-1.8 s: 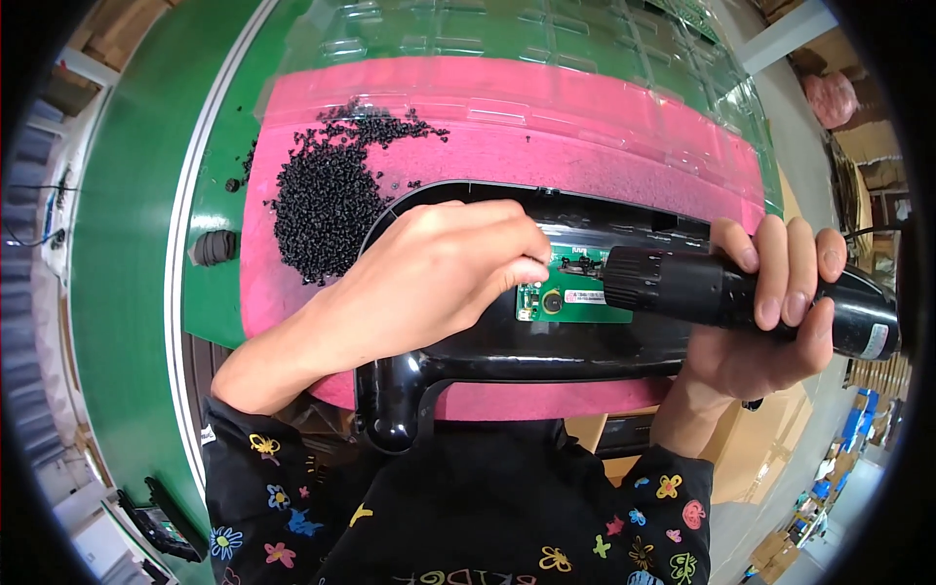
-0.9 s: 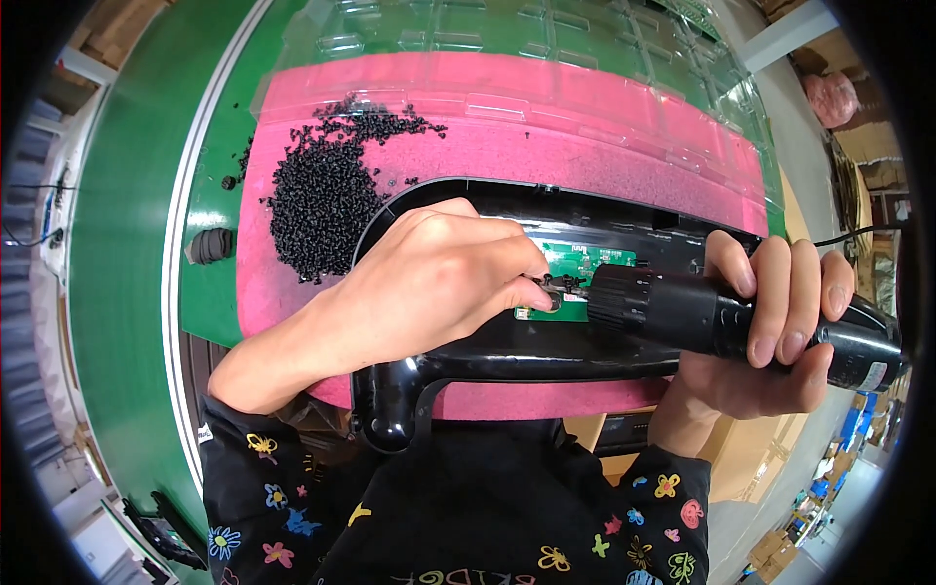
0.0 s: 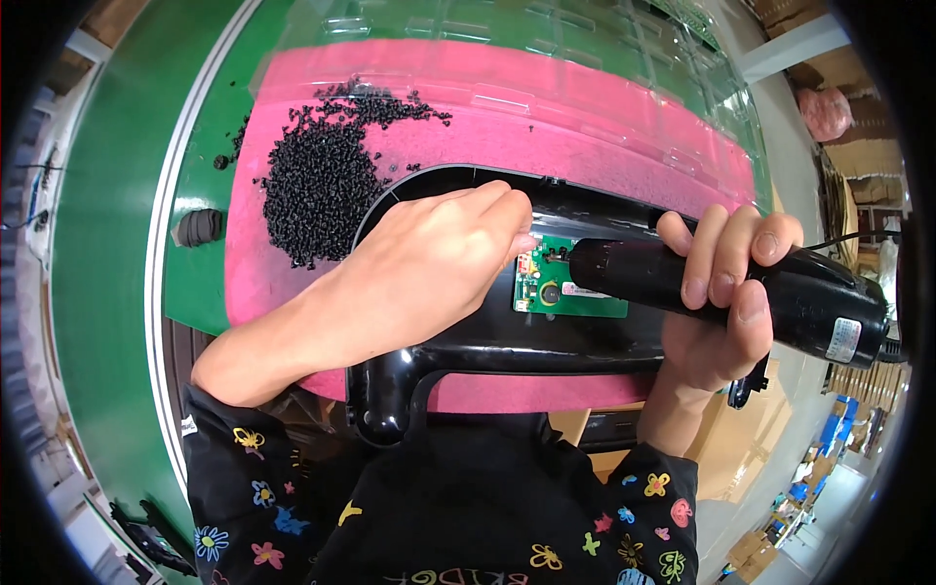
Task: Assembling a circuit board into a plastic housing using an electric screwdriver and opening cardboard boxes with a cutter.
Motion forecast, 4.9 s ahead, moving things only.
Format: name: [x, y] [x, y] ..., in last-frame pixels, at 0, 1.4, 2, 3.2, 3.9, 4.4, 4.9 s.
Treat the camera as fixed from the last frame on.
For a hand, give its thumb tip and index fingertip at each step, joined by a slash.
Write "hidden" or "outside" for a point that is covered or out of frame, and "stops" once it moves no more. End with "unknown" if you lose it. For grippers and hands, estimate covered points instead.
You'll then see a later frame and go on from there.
black electric screwdriver: [724, 290] [726, 253] [717, 293] [717, 309] [720, 302] [733, 313] [763, 313]
left hand: [517, 247]/[504, 230] [531, 265]/[514, 241] [542, 284]/[532, 264] [534, 243]/[515, 218] [514, 288]/[505, 261] [530, 289]/[547, 264] [511, 266]/[548, 261]
right hand: [745, 295]/[768, 234] [810, 234]/[805, 212] [824, 305]/[824, 256] [581, 352]/[627, 281] [748, 343]/[777, 267] [856, 374]/[854, 278] [878, 386]/[863, 277]

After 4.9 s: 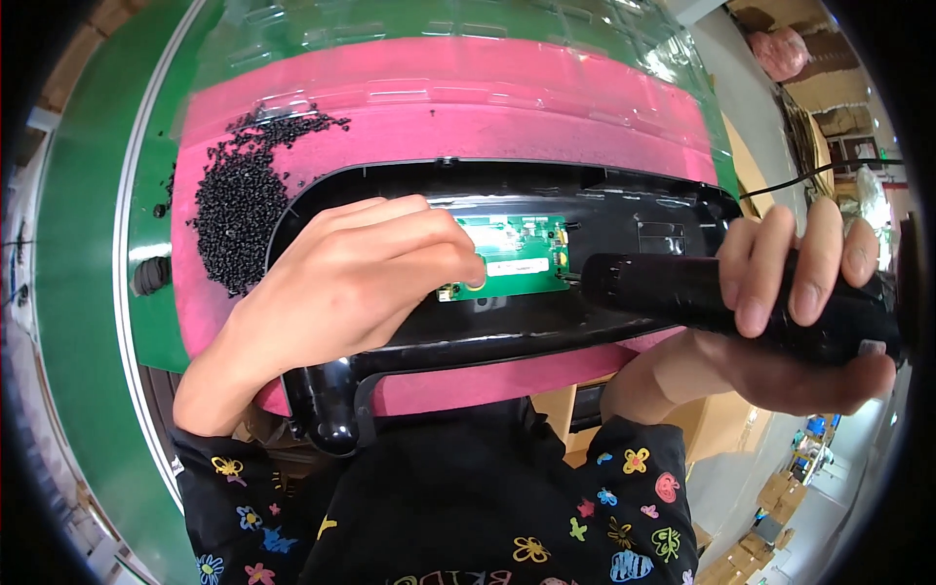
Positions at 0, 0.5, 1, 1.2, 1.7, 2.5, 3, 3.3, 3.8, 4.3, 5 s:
black electric screwdriver: [731, 295] [751, 285] [744, 285] [752, 249] [650, 119] [634, 134] stops
black plastic housing: [512, 304] [512, 304] [512, 304] [505, 304] [513, 306] [27, 234] [66, 265] [45, 311] [35, 337] stops
black plastic housing: hidden hidden hidden hidden hidden [611, 348] [602, 374] [610, 364] [710, 351] [605, 296] [507, 268]
green circuit board: [506, 257] [506, 257] [506, 257] [497, 257] [498, 287] [27, 259] [28, 294] [29, 313] [34, 344] stops
left hand: [430, 276]/[465, 268] [427, 283]/[458, 277] [362, 171]/[391, 152] [378, 196]/[397, 156] [402, 224]/[385, 204] [28, 346]/[24, 316] [41, 284]/[50, 272] [43, 208]/[43, 191] [300, 94]/[327, 47] [477, 239]/[480, 145] [365, 180]/[363, 164]
right hand: [868, 403]/[854, 270] [845, 410]/[799, 242] [822, 427]/[771, 252] [860, 320]/[787, 196] [773, 129]/[803, 124] [609, 351]/[619, 361] [571, 369]/[571, 374] [564, 378]/[563, 377] [649, 400]/[649, 397] [751, 307]/[748, 299] [585, 14]/outside

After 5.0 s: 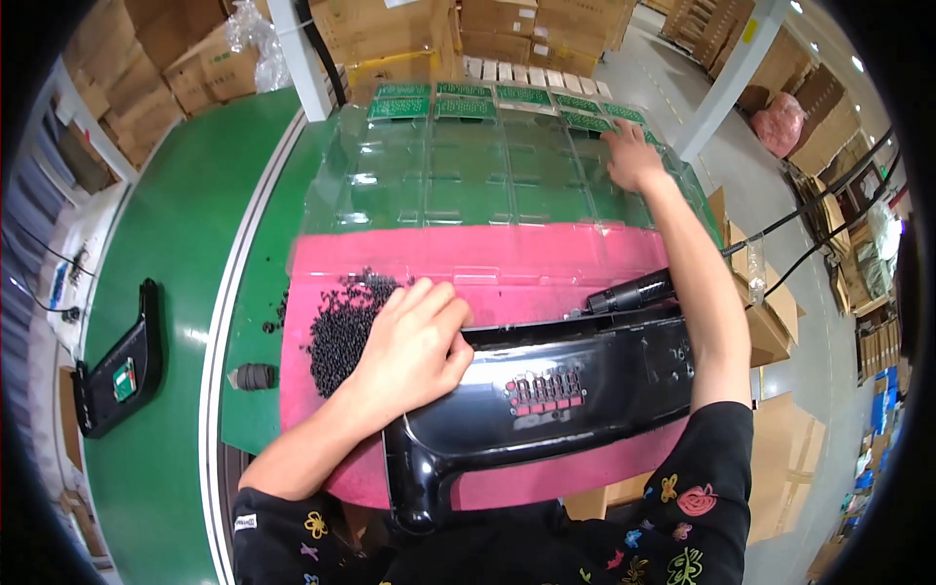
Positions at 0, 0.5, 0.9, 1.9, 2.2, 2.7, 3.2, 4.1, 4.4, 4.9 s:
black electric screwdriver: [654, 288] [654, 288] [654, 288] [654, 288] [654, 288] [654, 288] [654, 288] [654, 288] [631, 247] [633, 235]
black plastic housing: [556, 402] [555, 400] [549, 398] [536, 414] stops
green circuit board: [632, 132] [623, 130] [578, 109] [540, 411] [543, 414] [534, 385] stops
left hand: [455, 337]/[455, 325] [467, 340]/[464, 326] [486, 338]/[471, 318] [487, 426]/[516, 367] [491, 441]/[512, 381] [483, 417]/[505, 359] [480, 415]/[505, 357] [406, 288]/[396, 270] [379, 292]/[377, 271] [379, 278]/[379, 266]
right hand: [612, 165]/[602, 142] [602, 157]/[593, 128] [602, 129]/[590, 103] [592, 443]/[601, 382] [589, 445]/[603, 384] [581, 407]/[587, 356] unknown

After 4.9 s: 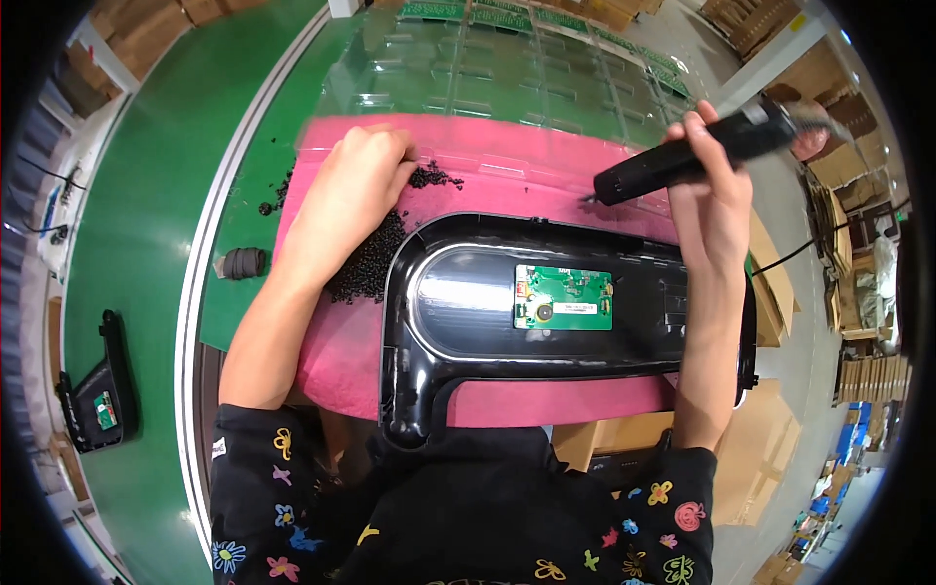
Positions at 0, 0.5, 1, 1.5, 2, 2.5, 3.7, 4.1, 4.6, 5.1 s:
black electric screwdriver: [695, 155] [681, 284] [691, 346] [673, 373] [722, 353] [734, 349] [713, 370] [699, 366] [694, 352] [700, 341]
left hand: [410, 165]/[410, 152] [535, 273]/[541, 261] [521, 290]/[529, 279] [519, 296]/[524, 283] [519, 299]/[529, 294] [490, 312]/[541, 311] [549, 334]/[570, 305] [543, 353]/[576, 327] [538, 349]/[561, 315] [518, 305]/[528, 277]
right hand: [698, 129]/[699, 107] [772, 292]/[770, 226] [736, 430]/[793, 354] [660, 463]/[745, 393] [811, 392]/[805, 311] [797, 355]/[786, 291] [827, 405]/[817, 357] [820, 392]/[799, 345] [808, 386]/[791, 307] [763, 356]/[767, 291]

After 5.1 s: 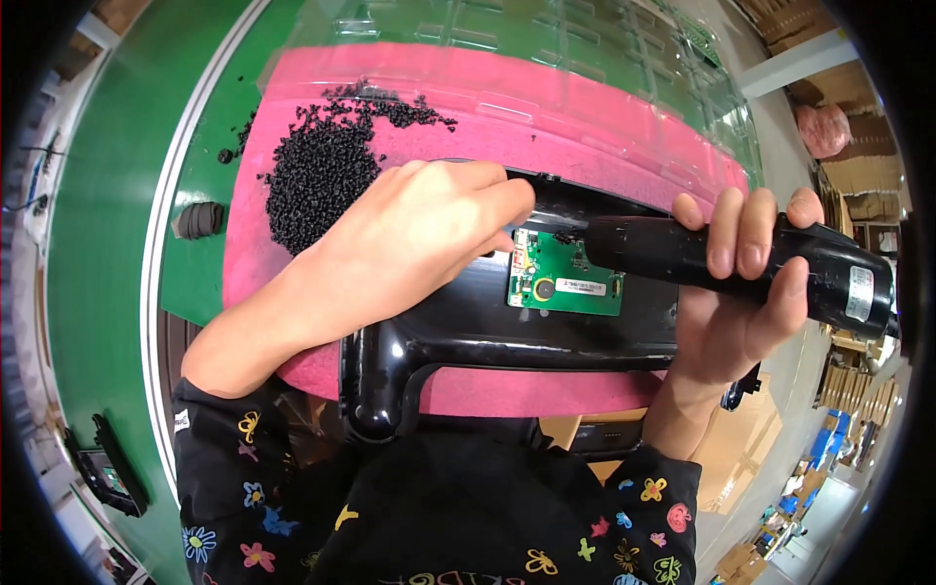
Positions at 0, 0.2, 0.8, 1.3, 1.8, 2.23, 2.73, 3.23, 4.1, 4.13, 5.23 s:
black electric screwdriver: [731, 260] [712, 258] [678, 216] [686, 232] [719, 261] [714, 258] [685, 250] [687, 255] [691, 265] [694, 268] [678, 234]
left hand: [504, 245]/[514, 209] [461, 243]/[467, 225] [441, 250]/[439, 240] [471, 249]/[488, 215] [526, 273]/[545, 225] [516, 253]/[539, 217] [442, 242]/[441, 231] [451, 243]/[447, 231] [508, 259]/[488, 245] [508, 260]/[490, 245] [501, 266]/[497, 244]
right hand: [804, 274]/[793, 203] [771, 263]/[766, 197] [643, 226]/[638, 146] [676, 225]/[684, 141] [824, 294]/[816, 228] [780, 285]/[767, 204] [644, 315]/[675, 205] [712, 291]/[721, 199] [703, 313]/[702, 212] [700, 320]/[704, 217] [659, 223]/[662, 142]

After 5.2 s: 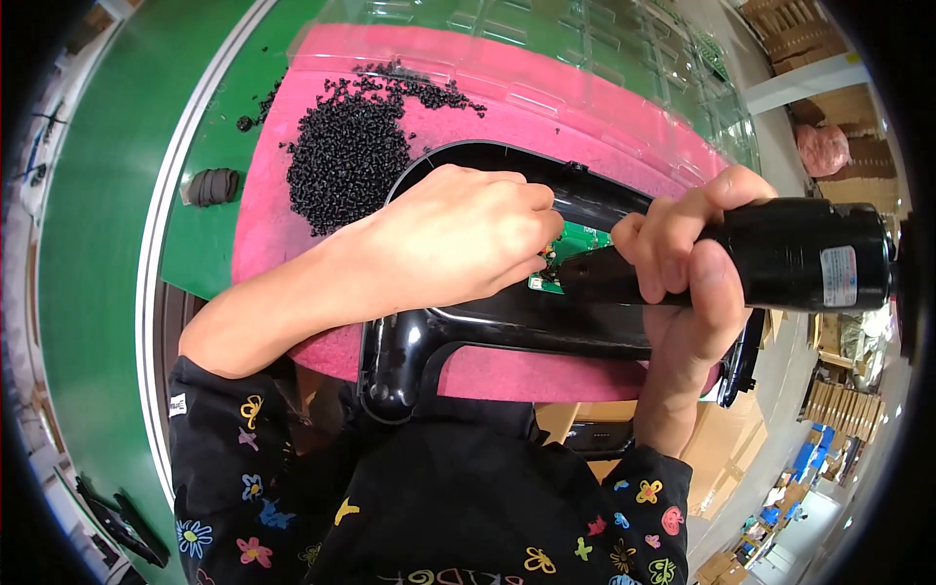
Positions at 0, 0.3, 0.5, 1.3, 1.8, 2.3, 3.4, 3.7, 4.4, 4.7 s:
black electric screwdriver: [717, 263] [708, 273] [717, 294] [769, 306] [793, 298] [790, 292] [748, 252] [776, 189] [797, 222] [797, 222]
black plastic housing: [563, 307] [563, 307] [563, 307] [563, 307] [563, 307] [563, 307] [563, 307] [563, 307] [659, 298] outside
green circuit board: [573, 252] [573, 252] [573, 252] [573, 252] [573, 252] [573, 252] [573, 252] [573, 252] [616, 275] [248, 95]
left hand: [525, 258]/[525, 236] [520, 251]/[526, 228] [523, 254]/[532, 226] [555, 275]/[558, 253] [537, 255]/[549, 235] [587, 172]/[597, 109] unknown
right hand: [705, 253]/[712, 173] [633, 296]/[666, 224] [626, 331]/[658, 243] [834, 352]/[839, 286] [805, 311]/[801, 254] [762, 305]/[765, 257] [713, 263]/[723, 243] [794, 200]/[788, 195] [779, 550]/[783, 553] [769, 574]/[767, 581]

